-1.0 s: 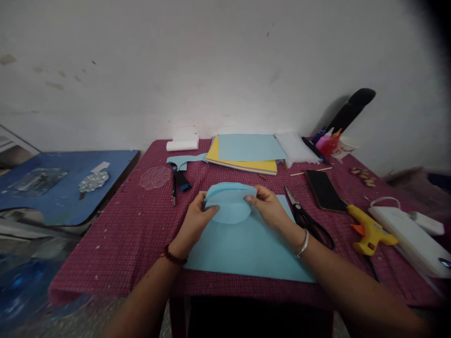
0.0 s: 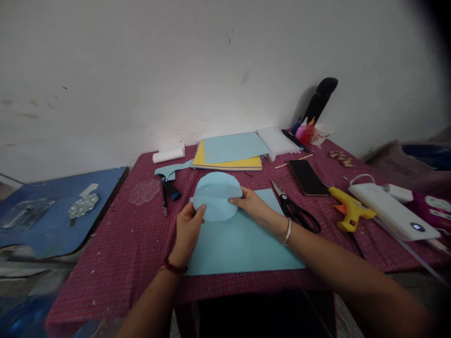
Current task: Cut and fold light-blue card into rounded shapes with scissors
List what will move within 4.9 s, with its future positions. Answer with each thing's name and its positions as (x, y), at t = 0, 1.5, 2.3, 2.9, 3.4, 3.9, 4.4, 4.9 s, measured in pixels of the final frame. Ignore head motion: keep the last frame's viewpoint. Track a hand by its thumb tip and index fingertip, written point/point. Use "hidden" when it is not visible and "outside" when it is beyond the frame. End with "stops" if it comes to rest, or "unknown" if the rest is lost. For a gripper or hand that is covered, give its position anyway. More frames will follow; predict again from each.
folded light-blue card circles: (217, 196) (221, 207) (215, 197) (215, 207) (230, 210) (234, 214) (237, 221) (221, 210)
left hand: (206, 206)/(205, 211) (192, 200)/(200, 201) (206, 212)/(202, 201) (196, 203)/(187, 197) (216, 220)/(216, 216) (225, 228)/(231, 221) (226, 229)/(233, 224) (217, 215)/(219, 216)
right hand: (229, 201)/(227, 193) (231, 198)/(231, 198) (239, 183)/(231, 185) (236, 206)/(229, 192) (239, 204)/(230, 193) (236, 193)/(231, 191) (233, 204)/(230, 191) (226, 200)/(222, 180)

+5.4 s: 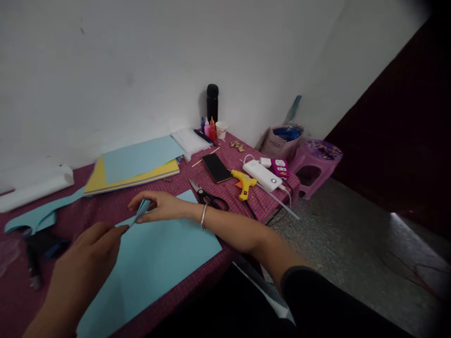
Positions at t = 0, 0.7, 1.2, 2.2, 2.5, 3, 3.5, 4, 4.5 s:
folded light-blue card circles: (137, 215) (145, 213) (136, 213) (128, 219) (123, 228) (139, 238) stops
yellow hot glue gun with cord: (245, 183) (245, 183) (245, 183) (245, 183) (245, 183) (245, 183) (245, 183) (247, 185) (256, 185)
left hand: (121, 237)/(131, 227) (129, 229)/(131, 232) (151, 232)/(149, 246) (119, 229)/(117, 224) (125, 231)/(120, 227) unknown
right hand: (134, 224)/(130, 210) (135, 206)/(140, 198) (122, 217)/(125, 214) (139, 218)/(137, 213) (146, 206)/(145, 190) (270, 293)/(267, 293) (265, 237)/(260, 232) (289, 221)/(290, 228) (294, 238)/(284, 234)

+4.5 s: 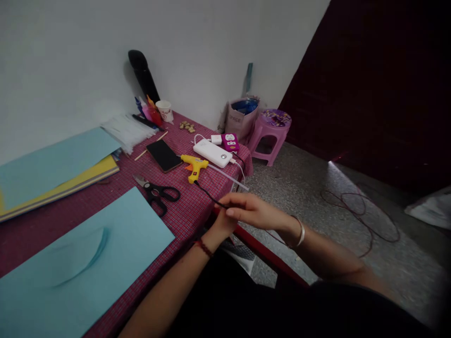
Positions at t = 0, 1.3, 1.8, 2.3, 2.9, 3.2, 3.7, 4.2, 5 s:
yellow hot glue gun with cord: (195, 166) (194, 168) (193, 168) (193, 169) (193, 170) (192, 170) (183, 194) (183, 200) (183, 180)
left hand: (241, 205)/(248, 205) (210, 262)/(208, 249) (207, 265)/(209, 254) (207, 263)/(210, 255) (208, 269)/(212, 252) (206, 276)/(212, 261) (150, 260)/(163, 240) (187, 237)/(194, 231) (51, 322)/(71, 289)
right hand: (228, 209)/(222, 207) (280, 170)/(274, 170) (239, 137)/(235, 137) (231, 138)/(231, 140) unknown

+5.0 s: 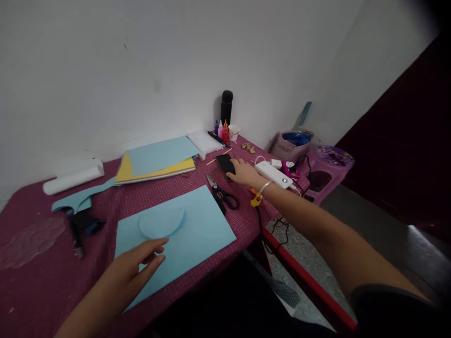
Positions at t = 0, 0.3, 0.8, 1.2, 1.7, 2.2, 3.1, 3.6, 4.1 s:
black smartphone: (226, 164) (224, 162) (177, 176) (214, 151) (217, 145) (218, 149) stops
black-handled scissors: (221, 194) (221, 194) (221, 194) (221, 194) (221, 194) (221, 194) (222, 179) (225, 182) (225, 182)
black mechanical pencil: (75, 238) (75, 238) (75, 238) (75, 238) (75, 238) (75, 238) (75, 238) (75, 238) (64, 226)
left hand: (165, 259)/(171, 243) (160, 256)/(166, 242) (168, 193)/(181, 186) (149, 220)/(151, 214) unknown
right hand: (230, 174)/(233, 163) (222, 172)/(226, 158) (185, 188)/(181, 162) (216, 162)/(216, 145) (219, 155)/(220, 141) (205, 174)/(199, 168) (226, 184)/(219, 178) (185, 177)/(186, 177) (167, 189)/(168, 188)

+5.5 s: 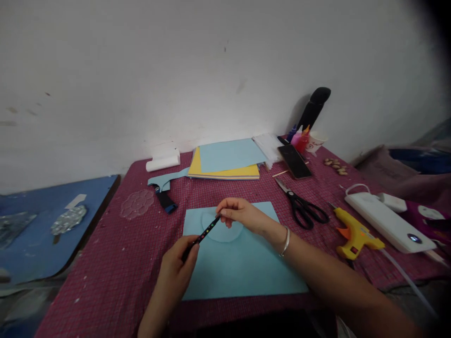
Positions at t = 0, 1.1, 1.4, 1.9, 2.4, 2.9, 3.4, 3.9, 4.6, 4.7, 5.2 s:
folded light-blue card circles: (223, 230) (223, 230) (223, 230) (223, 230) (223, 230) (216, 223) (218, 226) (216, 223) (221, 227) (220, 227) (218, 220)
black mechanical pencil: (204, 234) (205, 234) (214, 223) (290, 180) (307, 179) (323, 178) stops
left hand: (198, 246)/(201, 242) (200, 243)/(204, 244) (211, 232)/(216, 238) (208, 216)/(208, 208) (208, 217)/(209, 205) (202, 215)/(208, 205) (202, 216)/(208, 210) (215, 243)/(216, 219) (211, 222)/(215, 222) (211, 221)/(215, 220) (216, 237)/(216, 221)
right hand: (220, 212)/(218, 213) (216, 215)/(216, 218) (212, 219)/(211, 223) (287, 182)/(283, 181) (313, 176)/(312, 166) (227, 247)/(217, 216) (230, 241)/(218, 217) (227, 229)/(221, 219) (231, 244)/(220, 220) (230, 243)/(220, 220) (227, 229)/(221, 219)

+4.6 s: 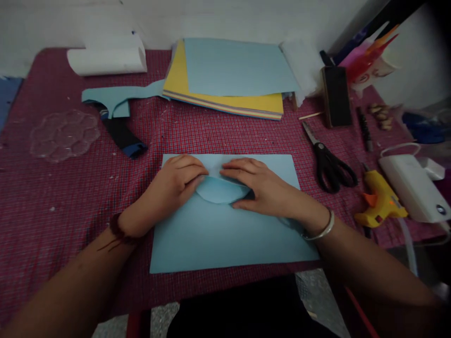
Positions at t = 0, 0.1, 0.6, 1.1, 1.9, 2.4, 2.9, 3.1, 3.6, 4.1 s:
folded light-blue card circles: (221, 187) (221, 186) (219, 177) (218, 174) (225, 191) (225, 187) (221, 186) (222, 182) (222, 182) (220, 173)
left hand: (205, 178)/(210, 177) (205, 177)/(210, 174) (213, 201)/(212, 176) (201, 179)/(209, 177) (205, 178)/(205, 176) (204, 178)/(202, 174) (204, 178)/(201, 171) (203, 179)/(201, 165) (210, 185)/(181, 149) (198, 174)/(184, 151)
right hand: (232, 207)/(219, 174) (232, 206)/(219, 175) (231, 190)/(220, 173) (231, 197)/(223, 173) (241, 179)/(231, 172) (243, 184)/(235, 161) (256, 158)/(235, 158) (251, 162)/(238, 166) (249, 163)/(241, 171) (249, 161)/(240, 164)

